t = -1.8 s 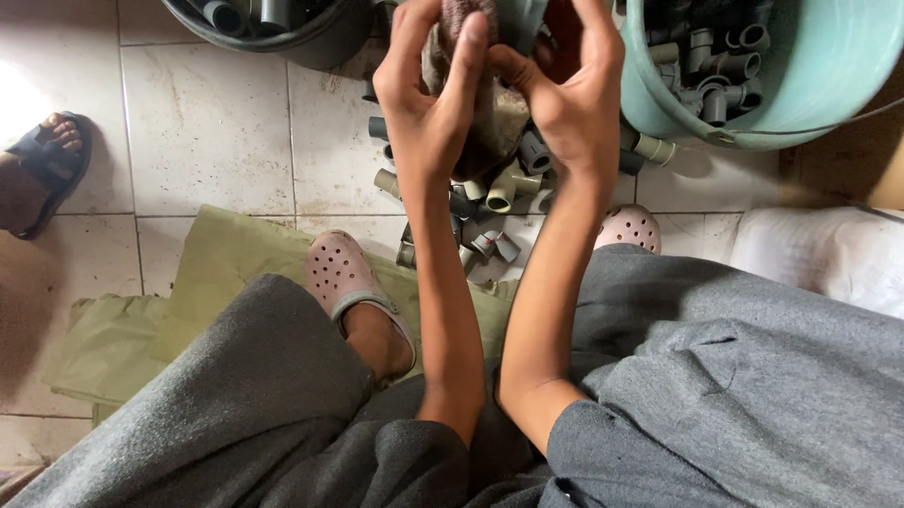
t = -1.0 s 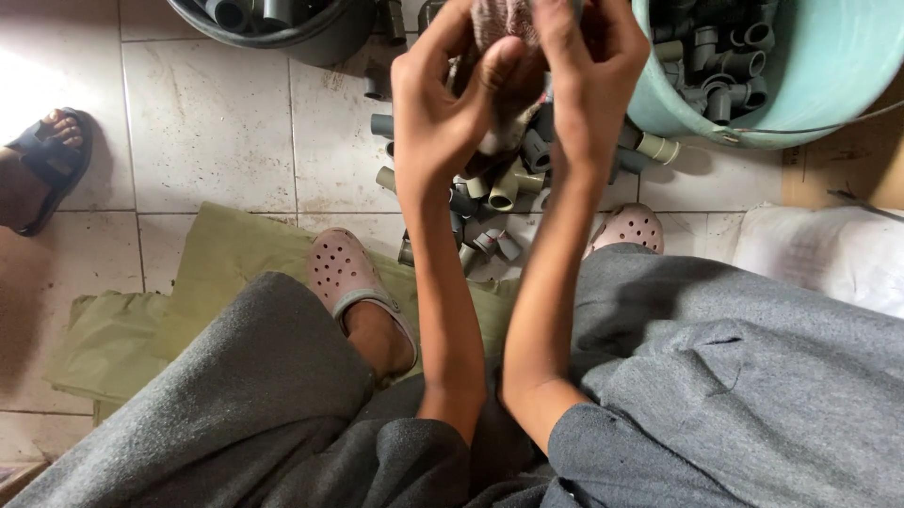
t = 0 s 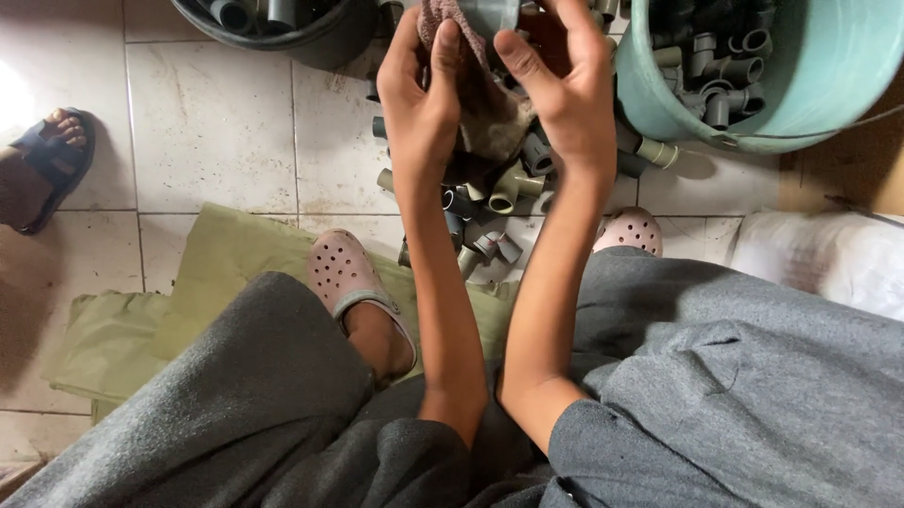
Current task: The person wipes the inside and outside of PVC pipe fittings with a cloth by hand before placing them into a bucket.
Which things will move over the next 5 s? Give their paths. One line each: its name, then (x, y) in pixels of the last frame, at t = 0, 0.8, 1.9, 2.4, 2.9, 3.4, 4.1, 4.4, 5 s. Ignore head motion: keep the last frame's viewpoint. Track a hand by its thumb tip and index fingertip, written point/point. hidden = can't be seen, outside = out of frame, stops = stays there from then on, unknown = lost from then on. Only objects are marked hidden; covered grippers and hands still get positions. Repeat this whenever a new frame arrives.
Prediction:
pink and tan cloth: (480, 82) (485, 85) (485, 67) (486, 40) (490, 40) (493, 50) (484, 50) (483, 54) (493, 50)
large gray female-threaded PVC coupling: (492, 14) (498, 11) outside outside outside outside outside outside outside
left hand: (449, 24)/(461, 37) (453, 19)/(466, 35) (435, 8)/(463, 41) outside/(476, 2) outside/(477, 9) outside/(474, 34) outside outside/(449, 40) outside/(482, 8)
right hand: (500, 32)/outside (498, 23)/outside (497, 29)/outside outside outside outside (530, 16)/outside outside outside/(528, 17)

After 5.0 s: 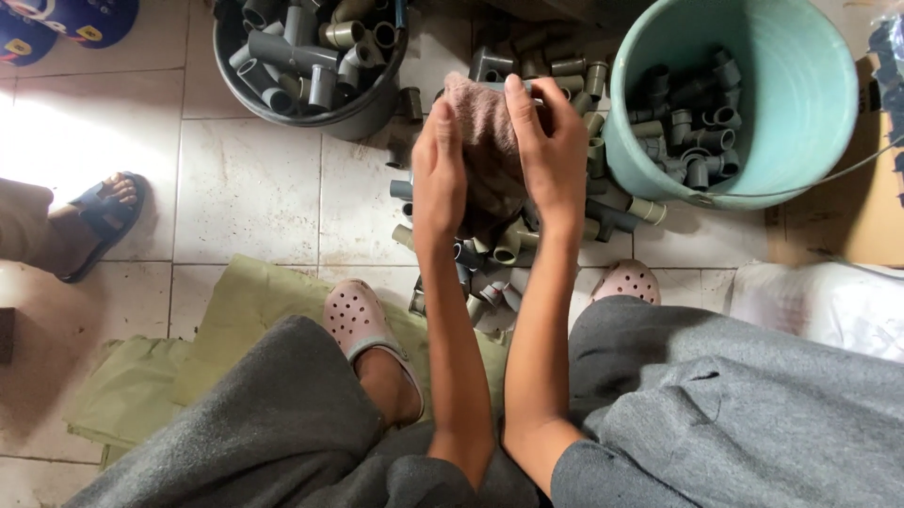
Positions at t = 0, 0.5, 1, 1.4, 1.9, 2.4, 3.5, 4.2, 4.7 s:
pink and tan cloth: (486, 144) (504, 148) (482, 151) (489, 158) (521, 151) (525, 178) (512, 177) (498, 174) (506, 181)
large gray female-threaded PVC coupling: (506, 90) (524, 96) (596, 66) (556, 102) (572, 136) (545, 105) (515, 105) (505, 108) (513, 93)
left hand: (443, 110)/(478, 113) (490, 119)/(495, 119) (437, 140)/(453, 114) (453, 146)/(472, 134) (551, 161)/(554, 153) (544, 144)/(550, 118) (479, 109)/(492, 134) (461, 105)/(478, 128) (474, 113)/(486, 123)
right hand: (513, 82)/(514, 120) (568, 83)/(548, 98) (635, 93)/(661, 53) (565, 119)/(566, 63) (642, 96)/(568, 109) (593, 74)/(569, 72) (520, 127)/(538, 70) (508, 151)/(522, 87) (536, 106)/(536, 78)

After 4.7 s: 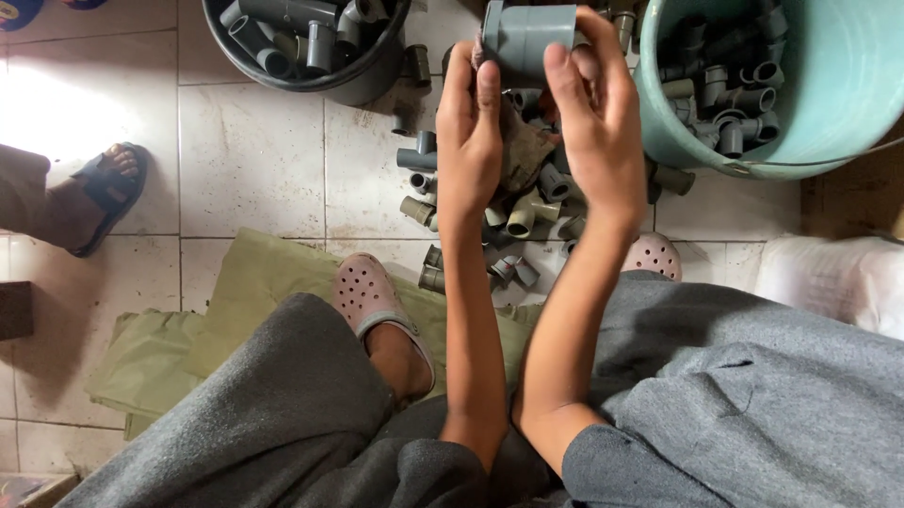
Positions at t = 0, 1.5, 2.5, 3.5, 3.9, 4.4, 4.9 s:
pink and tan cloth: (520, 148) (519, 139) (534, 44) (419, 86) (323, 150) (324, 140) (403, 146)
large gray female-threaded PVC coupling: (530, 40) (542, 26) (628, 9) (561, 86) (519, 91) stops
left hand: (483, 65)/(496, 78) (508, 70)/(517, 62) (442, 62)/(528, 7) (314, 104)/(354, 59) (359, 137)/(353, 131) (425, 119)/(408, 105) (407, 116)/(369, 67)
right hand: (557, 56)/(557, 21) (559, 50)/outside (595, 80)/(608, 58) (548, 95)/(580, 65) (516, 91)/(551, 42) (684, 7)/(696, 11) (702, 1)/(727, 14)

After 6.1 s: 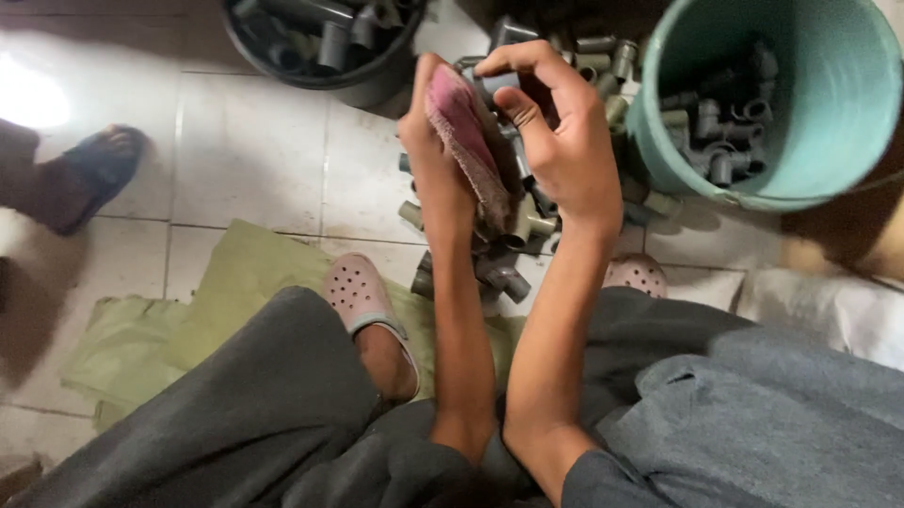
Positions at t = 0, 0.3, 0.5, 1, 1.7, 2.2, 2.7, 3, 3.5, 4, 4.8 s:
pink and tan cloth: (466, 141) (467, 125) (477, 131) (473, 128) (475, 135) (476, 126) (474, 121) (497, 117) (480, 130) (474, 130) (457, 131)
small gray male-threaded PVC adapter: (494, 86) (486, 80) (494, 73) (495, 78) (502, 85) (509, 61) (590, 59) (547, 68) (498, 73) (497, 89) (481, 86)
left hand: (478, 81)/(471, 62) (482, 66)/(478, 56) (490, 72)/(484, 67) (479, 78)/(473, 90) (485, 90)/(476, 110) (520, 70)/(498, 65) (493, 98)/(457, 30) (519, 85)/(510, 52) (494, 72)/(483, 80) (475, 89)/(468, 92) (461, 79)/(459, 84)
right hand: (496, 81)/(484, 76) (496, 48)/(511, 106) (506, 41)/(505, 94) (497, 68)/(496, 92) (499, 92)/(486, 73) (535, 39)/(532, 39) (616, 35)/(607, 47) (556, 47)/(545, 52) (525, 59)/(544, 110) (528, 84)/(541, 96) (499, 124)/(482, 65)

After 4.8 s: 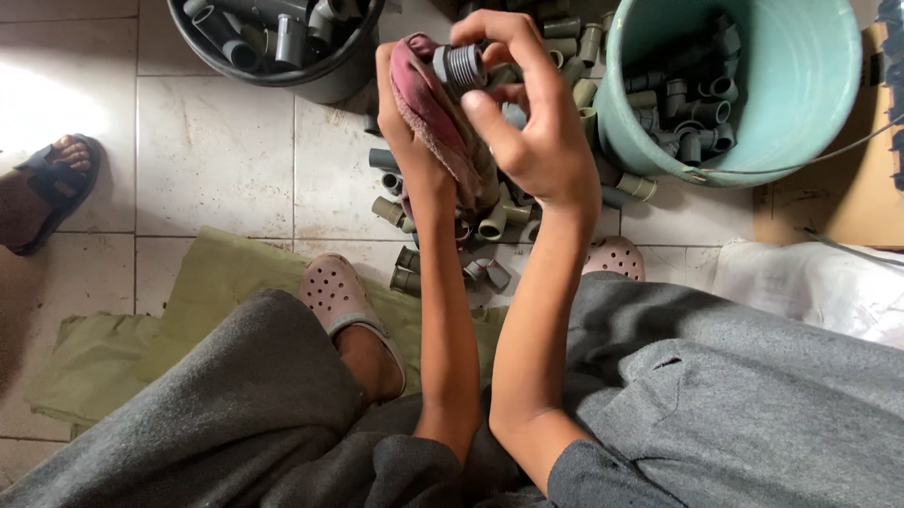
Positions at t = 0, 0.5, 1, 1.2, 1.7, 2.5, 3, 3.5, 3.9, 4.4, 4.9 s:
pink and tan cloth: (435, 116) (426, 120) (461, 143) (461, 144) (460, 126) (459, 125) (449, 119) (458, 122) stops
small gray male-threaded PVC adapter: (456, 66) (483, 33) (484, 49) (474, 55) (476, 67) (470, 68) (465, 57) (473, 65) (473, 71) (478, 59) (476, 66)
left hand: (435, 62)/(434, 67) (415, 66)/(423, 39) (467, 87)/(473, 41) (475, 105)/(473, 58) (460, 74)/(478, 84) (441, 55)/(451, 12) (423, 47)/(438, 11) (439, 52)/(452, 11) (442, 53)/(451, 13) (455, 61)/(453, 20) (451, 55)/(459, 25)
right hand: (476, 105)/(456, 45) (501, 45)/(515, 17) (491, 53)/(500, 36) (480, 54)/(483, 40) (486, 30)/(511, 99) (468, 78)/(477, 45) (477, 64)/(482, 35) (480, 48)/(512, 68) (489, 48)/(532, 118) (460, 78)/(485, 52) (475, 70)/(491, 66)

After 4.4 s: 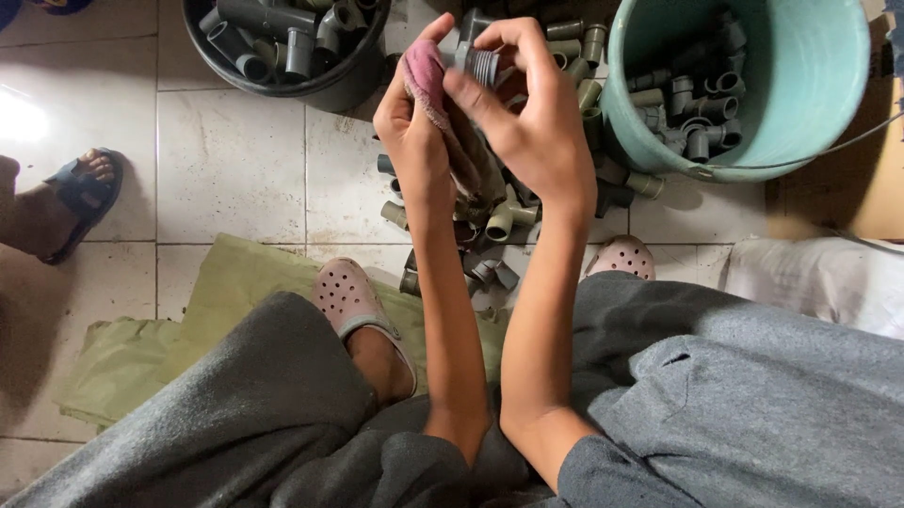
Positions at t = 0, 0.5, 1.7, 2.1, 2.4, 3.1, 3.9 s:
pink and tan cloth: (449, 119) (455, 119) (449, 125) (449, 122) (451, 125) (428, 119) (436, 120)
small gray male-threaded PVC adapter: (466, 59) (466, 67) (465, 74) (468, 66) (468, 60) (649, 76) (633, 74)
left hand: (446, 62)/(444, 24) (442, 57)/(451, 29) (428, 59)/(447, 40) (434, 63)/(442, 33) (434, 59)/(438, 33) (386, 73)/(406, 30) (398, 77)/(428, 37)
right hand: (448, 78)/(474, 53) (463, 69)/(482, 67) (480, 55)/(523, 118) (458, 76)/(484, 68) (463, 78)/(479, 54) (633, 39)/(602, 96) (640, 36)/(589, 88)

